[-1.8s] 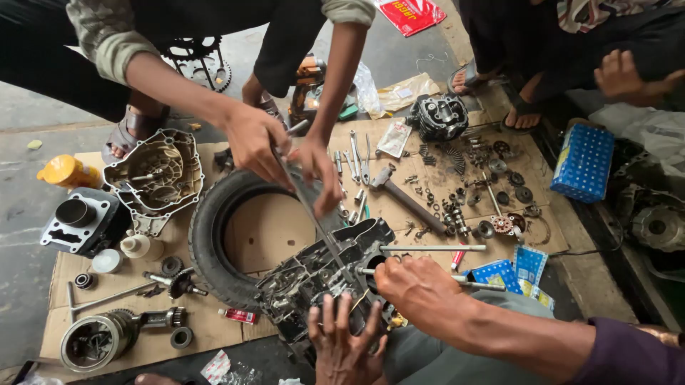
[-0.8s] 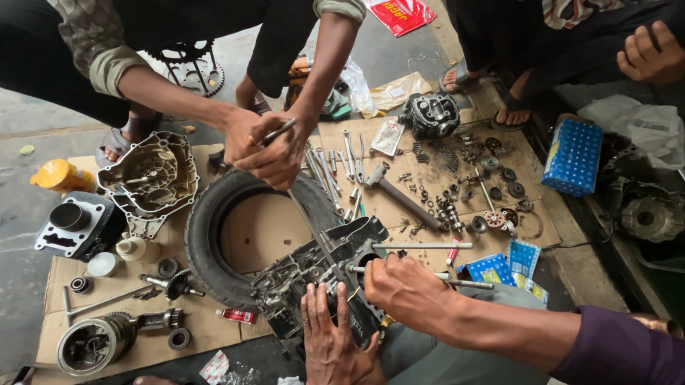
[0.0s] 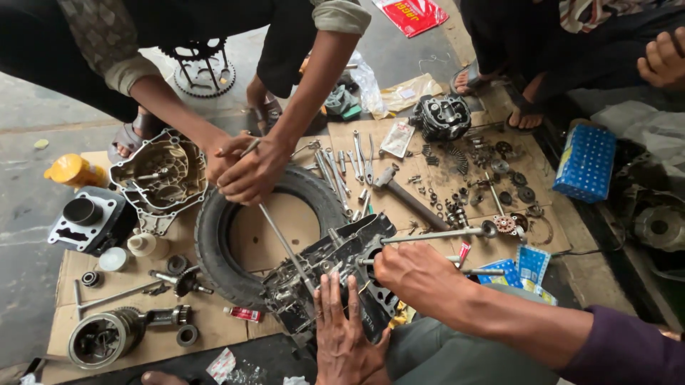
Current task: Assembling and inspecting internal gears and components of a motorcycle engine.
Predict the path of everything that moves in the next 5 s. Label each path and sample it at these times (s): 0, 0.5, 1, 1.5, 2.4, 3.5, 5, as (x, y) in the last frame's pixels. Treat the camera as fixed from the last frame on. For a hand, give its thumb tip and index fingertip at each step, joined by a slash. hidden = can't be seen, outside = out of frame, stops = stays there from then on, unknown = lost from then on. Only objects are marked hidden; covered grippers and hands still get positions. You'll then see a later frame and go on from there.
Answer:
black engine crankcase with long studs: (332, 281) (333, 281) (333, 279) (337, 282) (330, 295) (328, 301) (319, 291)
left hand: (390, 328)/(348, 277) (386, 328)/(346, 275) (390, 323)/(351, 271) (390, 328)/(347, 270) (383, 337)/(347, 277) (375, 349)/(347, 279) (372, 336)/(334, 277)
right hand: (396, 271)/(391, 261) (395, 273)/(378, 257) (396, 262)/(399, 256) (393, 262)/(391, 254) (404, 264)/(394, 250) (402, 262)/(406, 254) (381, 267)/(371, 251)

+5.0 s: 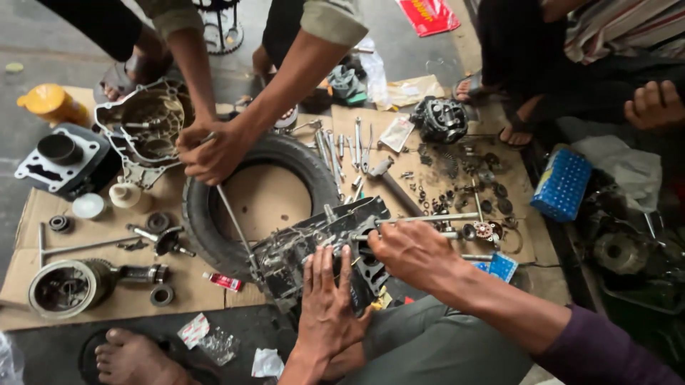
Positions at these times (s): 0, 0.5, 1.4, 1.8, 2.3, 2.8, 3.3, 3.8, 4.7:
black engine crankcase with long studs: (324, 260) (324, 261) (330, 254) (331, 254) (326, 255) (327, 253) (331, 252) (337, 254) (333, 264)
left hand: (372, 309)/(344, 247) (371, 304)/(349, 242) (378, 303)/(350, 242) (379, 303)/(350, 241) (376, 303)/(348, 242) (378, 301)/(348, 241) (376, 302)/(346, 242) (385, 299)/(367, 237) (380, 304)/(354, 245)
right hand: (387, 245)/(379, 229) (393, 241)/(386, 232) (394, 242)/(387, 234) (393, 242)/(387, 239) (390, 245)/(384, 239) (390, 247)/(381, 232) (388, 248)/(381, 237) (405, 234)/(397, 230) (397, 238)/(386, 228)

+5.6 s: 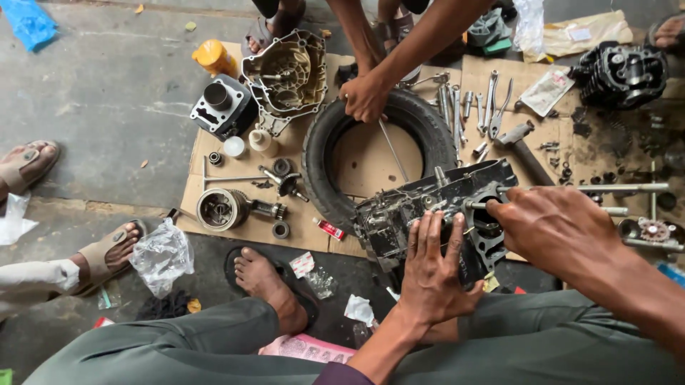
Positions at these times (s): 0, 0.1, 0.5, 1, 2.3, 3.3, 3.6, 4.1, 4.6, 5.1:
black engine crankcase with long studs: (437, 222) (436, 222) (432, 228) (430, 232) (429, 229) (423, 225) (423, 223) (426, 216) (432, 216) (433, 216)
left hand: (480, 283)/(458, 214) (479, 283)/(455, 215) (482, 287)/(471, 216) (476, 291)/(460, 213) (472, 284)/(452, 213) (474, 282)/(456, 211) stops
right hand: (512, 218)/(502, 205) (513, 218)/(514, 211) (530, 217)/(516, 211) (517, 215)/(504, 203) (515, 215)/(508, 203) (514, 218)/(491, 199) (508, 216)/(489, 200) (500, 214)/(488, 198) (502, 216)/(495, 202) (503, 217)/(496, 200)

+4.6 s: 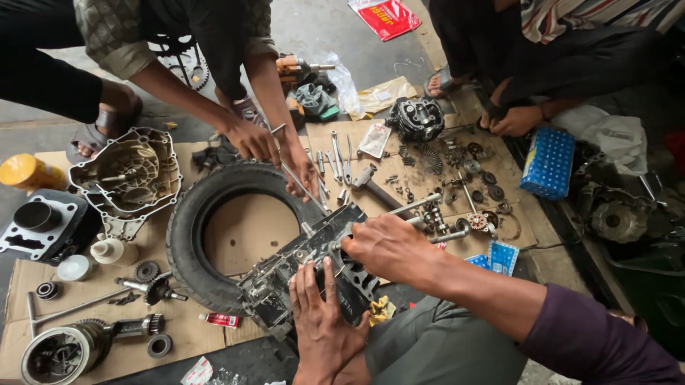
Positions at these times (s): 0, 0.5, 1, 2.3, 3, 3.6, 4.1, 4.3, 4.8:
left hand: (366, 313)/(324, 259) (368, 313)/(325, 257) (367, 313)/(326, 257) (365, 315)/(323, 257) (362, 318)/(321, 263) (361, 318)/(316, 260) (362, 316)/(335, 277) (363, 315)/(336, 275) (366, 314)/(340, 275)
right hand: (365, 251)/(357, 241) (367, 252)/(358, 240) (368, 253)/(360, 242) (368, 251)/(360, 245) (366, 247)/(358, 241) (376, 243)/(371, 234) (378, 242)/(379, 234) (379, 247)/(379, 236) (377, 237)/(381, 235)

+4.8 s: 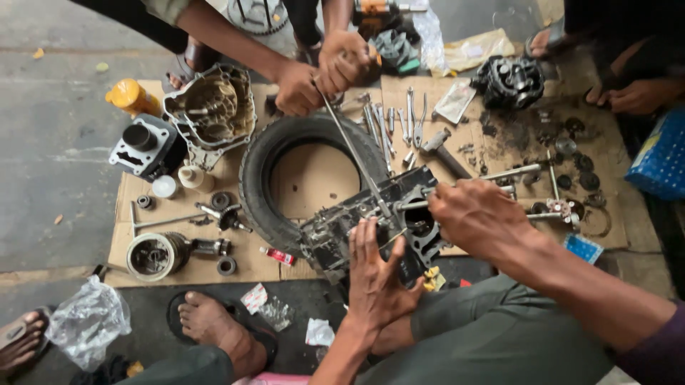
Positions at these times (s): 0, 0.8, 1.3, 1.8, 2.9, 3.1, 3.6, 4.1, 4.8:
black engine crankcase with long studs: (371, 230) (358, 195) (334, 176) (330, 169) (315, 161) (310, 159) (307, 154) (300, 153) (310, 165)
left hand: (421, 278)/(403, 235) (371, 194)/(333, 140) (329, 145)/(311, 124) (322, 137)/(307, 127) (284, 113)/(292, 125) (278, 119)/(285, 124) (274, 123)/(274, 121) (265, 120)/(260, 124) (250, 335)/(245, 280)
right hand: (447, 205)/(451, 204) (358, 110)/(345, 109) (339, 114)/(336, 105) (359, 139)/(362, 121) (347, 123)/(352, 111) (347, 122)/(349, 108) (340, 123)/(340, 110) (300, 153)/(308, 149) (294, 167)/(319, 164)

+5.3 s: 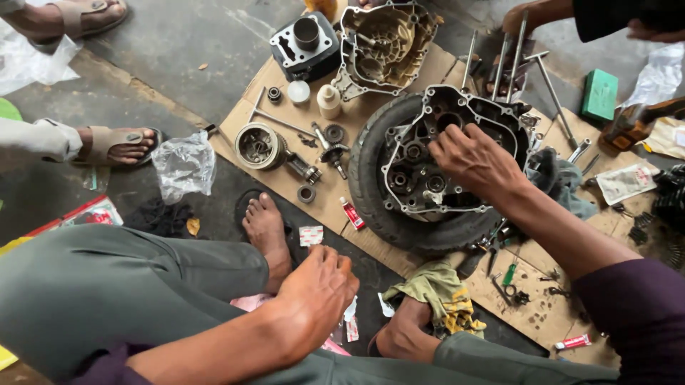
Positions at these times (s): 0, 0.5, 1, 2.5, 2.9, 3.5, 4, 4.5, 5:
black engine crankcase with long studs: (454, 153) (454, 142) stops
grey-blue cloth rag: (567, 187) (567, 187) (567, 187) (553, 188) (541, 203) (516, 236) (380, 237) (408, 260) (411, 239)
left hand: (333, 305)/(342, 278) (381, 229)/(373, 217) (398, 231)/(395, 228) (382, 209)/(393, 203) (378, 208)/(409, 198) (455, 328)/(447, 279) (436, 245)/(430, 217) (376, 203)/(394, 186) (394, 221)/(414, 212)
right hand: (452, 152)/(450, 148) (433, 139)/(454, 137) (533, 144)/(535, 165) (552, 216)/(580, 192) unknown

